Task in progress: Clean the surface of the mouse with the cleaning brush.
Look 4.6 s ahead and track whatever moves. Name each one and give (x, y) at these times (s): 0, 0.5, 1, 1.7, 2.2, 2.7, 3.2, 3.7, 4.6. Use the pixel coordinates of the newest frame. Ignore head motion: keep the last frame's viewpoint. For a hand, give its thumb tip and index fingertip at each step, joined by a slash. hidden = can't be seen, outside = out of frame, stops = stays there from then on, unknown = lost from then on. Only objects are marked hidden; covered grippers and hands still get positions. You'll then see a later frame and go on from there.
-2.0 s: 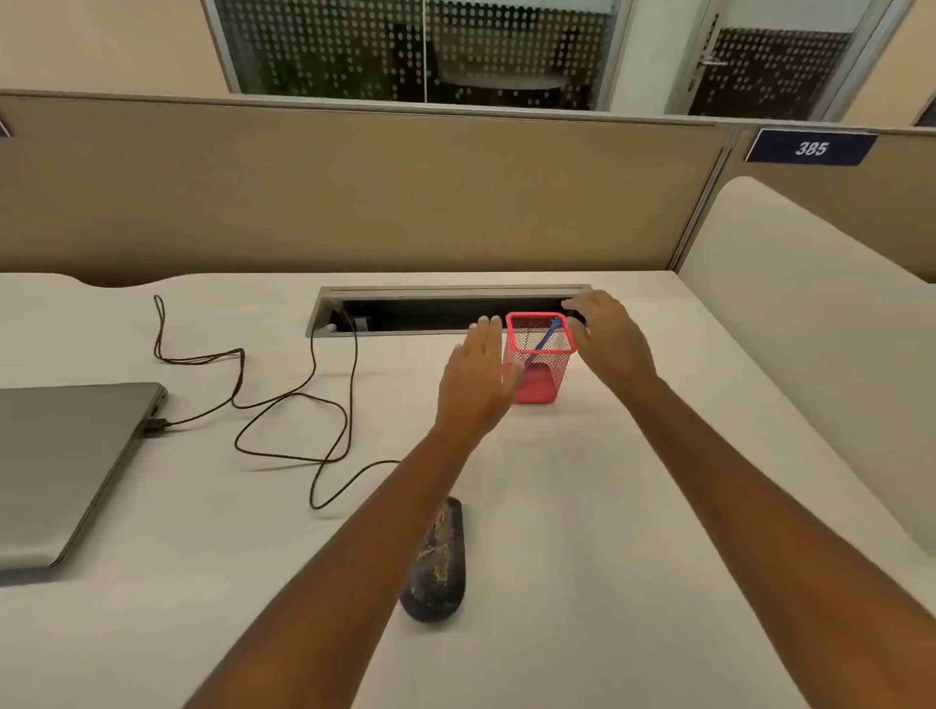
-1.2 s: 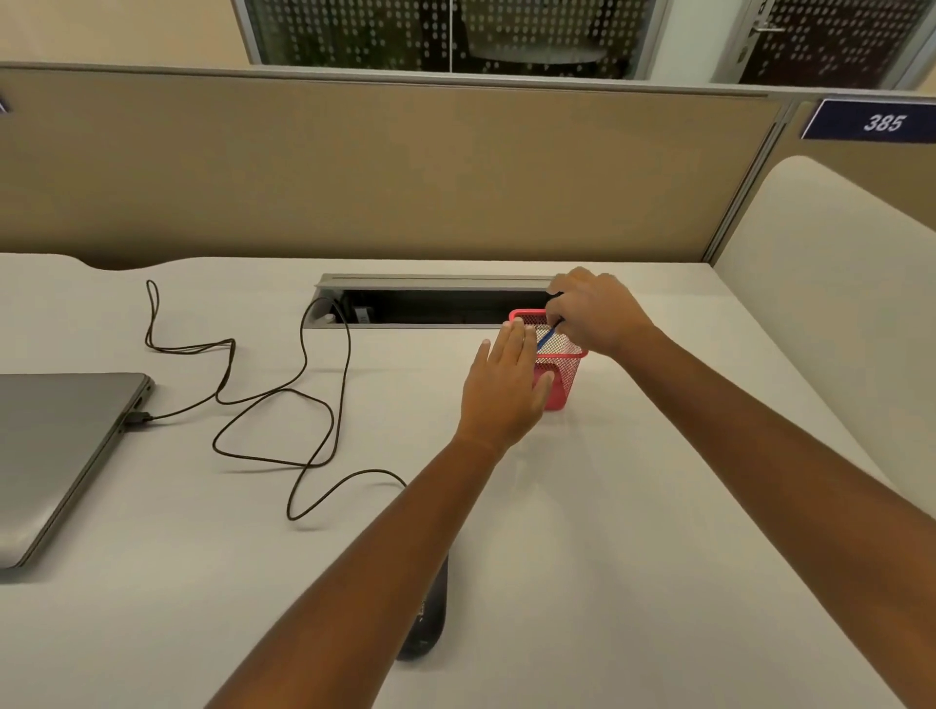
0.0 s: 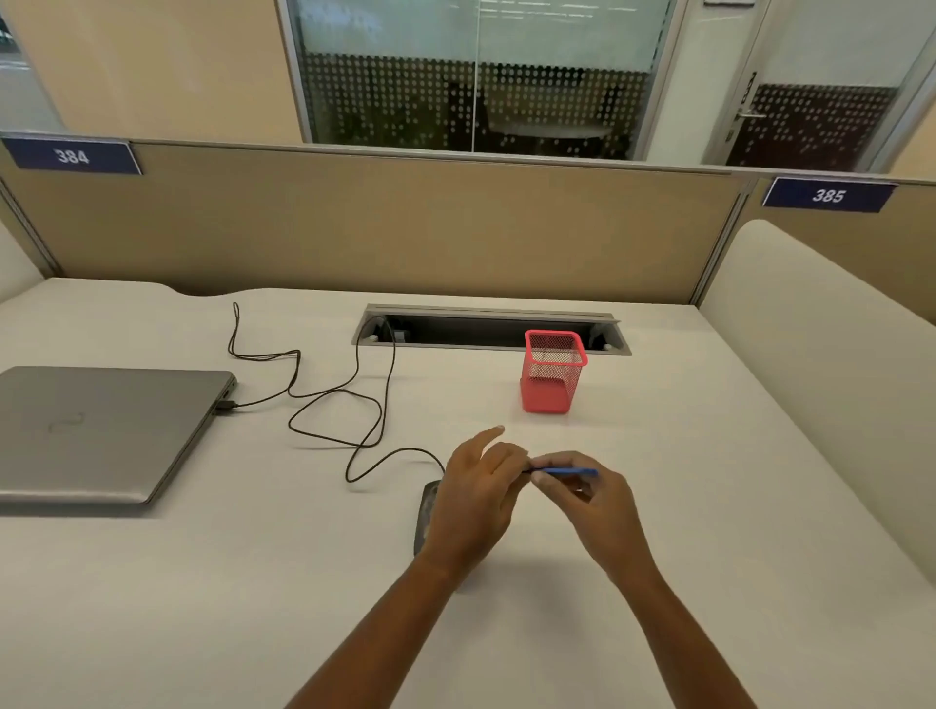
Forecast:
blue cleaning brush: (560, 471) (537, 461) (489, 443) (475, 445) (478, 446) (486, 446) (457, 444) (457, 447) (450, 453)
left hand: (526, 474)/(530, 465) (435, 545)/(423, 465) (441, 587)/(428, 467) (443, 576)/(432, 469) (444, 576)/(433, 469) (445, 577)/(432, 470) (447, 575)/(435, 470) (444, 578)/(431, 468) (443, 578)/(428, 467)
right hand: (533, 474)/(531, 467) (543, 452)/(531, 455) (497, 427)/(493, 440) (479, 427)/(485, 441) (479, 429)/(489, 438) (487, 428)/(496, 437) (458, 429)/(468, 440) (456, 431)/(467, 443) (449, 438)/(454, 445)

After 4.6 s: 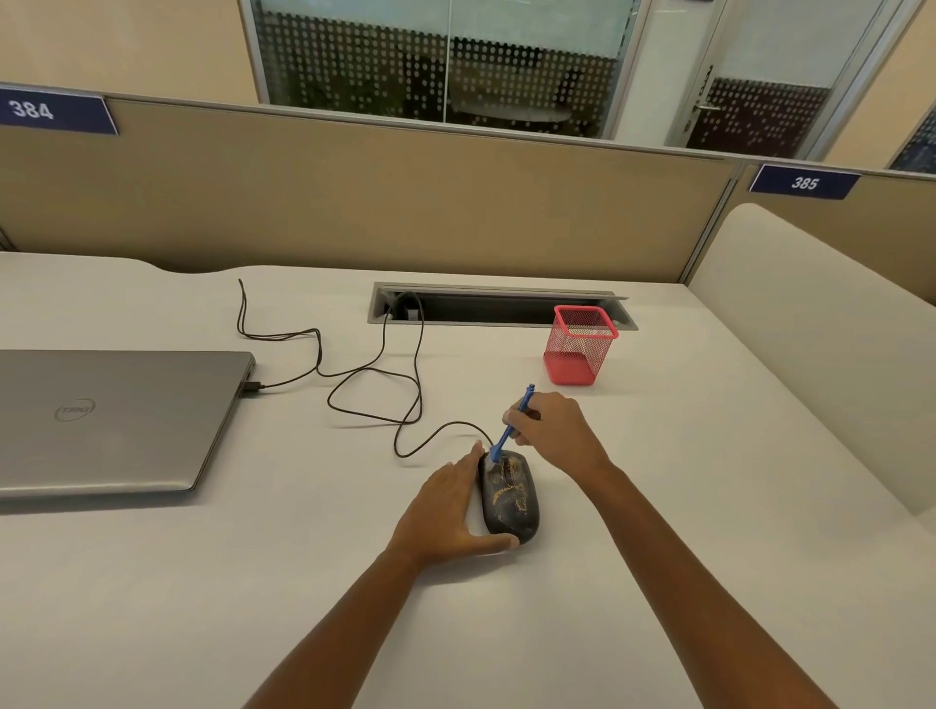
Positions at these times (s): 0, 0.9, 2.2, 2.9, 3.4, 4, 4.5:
blue cleaning brush: (513, 422) (515, 431) (527, 459) (536, 559) (570, 524) (603, 510) (596, 495)
right hand: (510, 408)/(510, 415) (514, 423)/(507, 422) (528, 450)/(515, 446) (541, 607)/(528, 573) (580, 516)/(568, 507) (609, 500)/(601, 497) (600, 486)/(598, 487)

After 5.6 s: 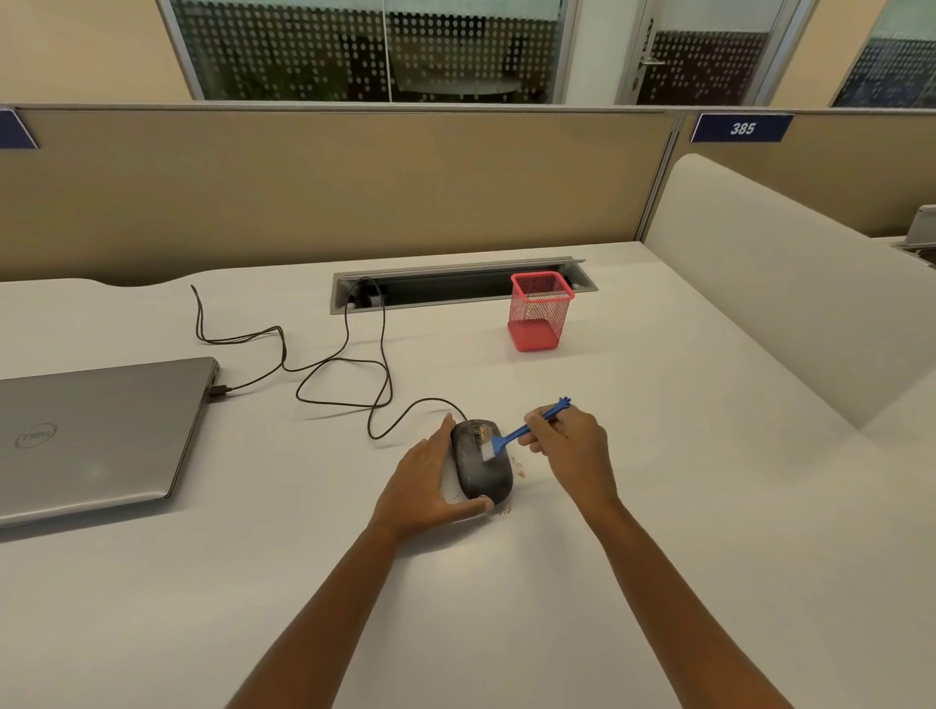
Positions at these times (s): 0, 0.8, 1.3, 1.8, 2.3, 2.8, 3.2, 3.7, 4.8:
blue cleaning brush: (528, 428) (542, 407) (530, 406) (523, 398) (523, 399) (526, 394) (531, 393) (533, 388) (492, 404)
right hand: (536, 410)/(530, 420) (547, 390)/(543, 400) (537, 388)/(532, 398) (528, 381)/(525, 392) (530, 383)/(525, 393) (532, 377)/(528, 390) (535, 376)/(536, 387) (536, 375)/(537, 383) (493, 392)/(486, 397)

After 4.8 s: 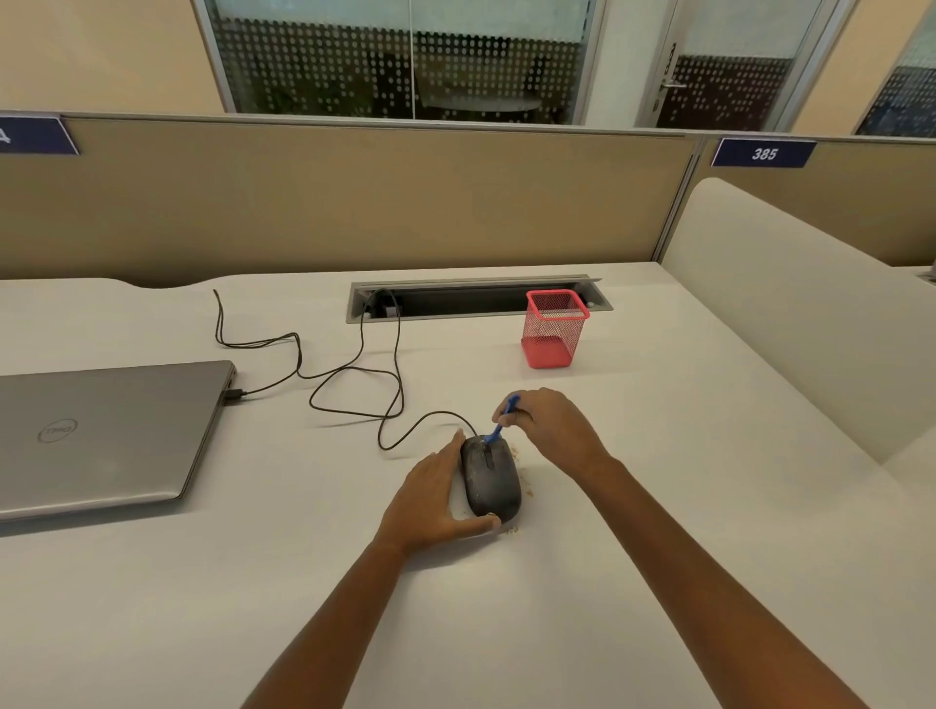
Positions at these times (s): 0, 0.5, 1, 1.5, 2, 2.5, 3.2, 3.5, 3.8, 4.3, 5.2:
blue cleaning brush: (503, 421) (492, 413) (493, 405) (489, 406) (516, 420) (527, 437) (547, 456) (532, 455) (547, 457) (531, 459) (469, 419)
right hand: (505, 409)/(497, 413) (491, 404)/(486, 403) (490, 396)/(490, 397) (488, 397)/(488, 398) (514, 410)/(509, 414) (531, 423)/(523, 430) (551, 444)/(539, 451) (540, 443)/(525, 447) (553, 446)/(541, 442) (538, 446)/(524, 449) (470, 420)/(470, 410)

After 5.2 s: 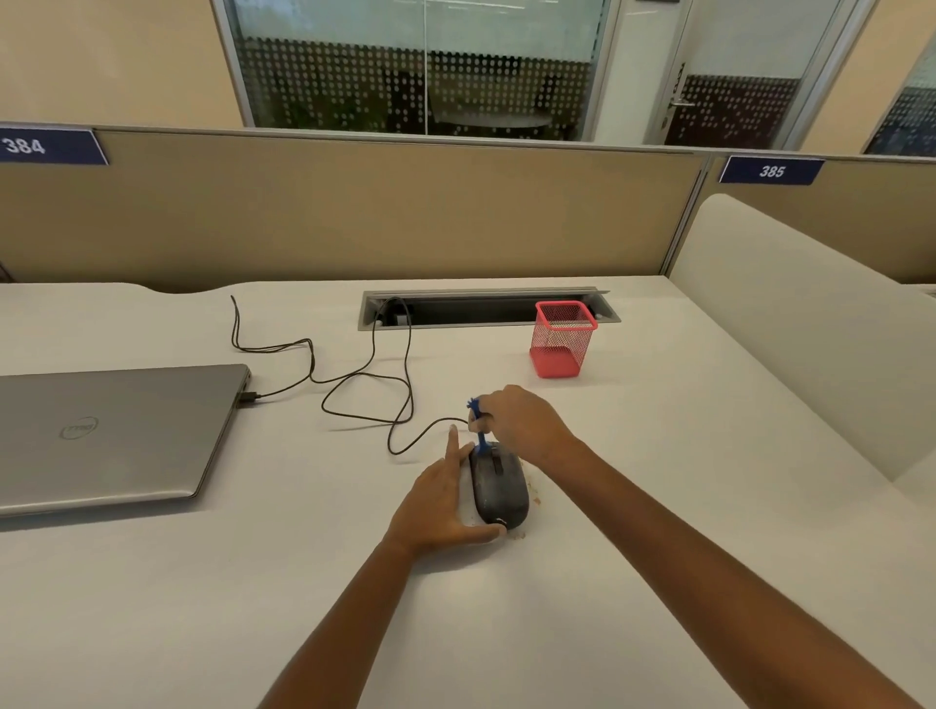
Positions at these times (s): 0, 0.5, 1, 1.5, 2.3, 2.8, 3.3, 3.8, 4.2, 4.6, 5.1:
blue cleaning brush: (478, 425) (476, 431) (479, 457) (484, 488) (497, 441) (507, 496) (507, 469) (507, 471) (476, 447) (494, 466) (520, 502)
right hand: (479, 427)/(479, 417) (476, 432)/(475, 423) (477, 461)/(476, 451) (478, 484)/(475, 475) (499, 429)/(487, 429) (504, 484)/(493, 481) (509, 457)/(502, 458) (512, 462)/(507, 456) (484, 433)/(474, 428) (497, 450)/(485, 448) (525, 495)/(511, 489)

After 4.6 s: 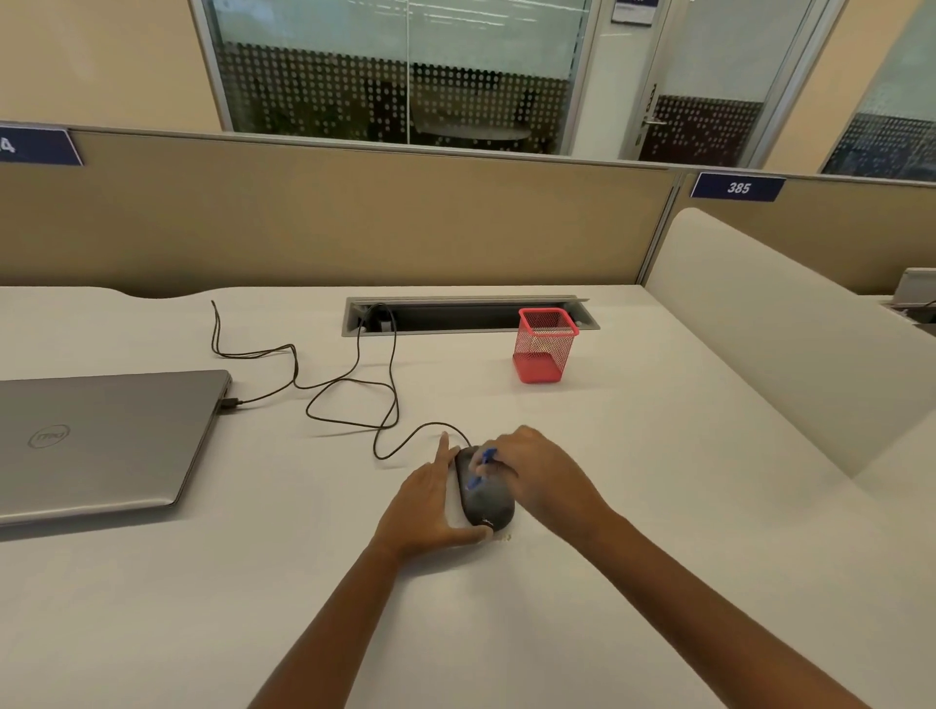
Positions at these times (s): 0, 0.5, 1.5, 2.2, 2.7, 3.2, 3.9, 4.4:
blue cleaning brush: (481, 468) (506, 502) (521, 581) (549, 532) (551, 479) (521, 434) (500, 424) (502, 433)
left hand: (495, 528)/(453, 432) (491, 526)/(454, 434) (474, 494)/(471, 450) (476, 493)/(473, 450) (476, 494)/(469, 448) (476, 494)/(462, 443) stops
right hand: (483, 452)/(472, 451) (511, 495)/(498, 491) (513, 589)/(514, 578) (545, 546)/(546, 528) (554, 481)/(546, 472) (527, 426)/(515, 431) (505, 412)/(496, 415) (503, 420)/(492, 424)

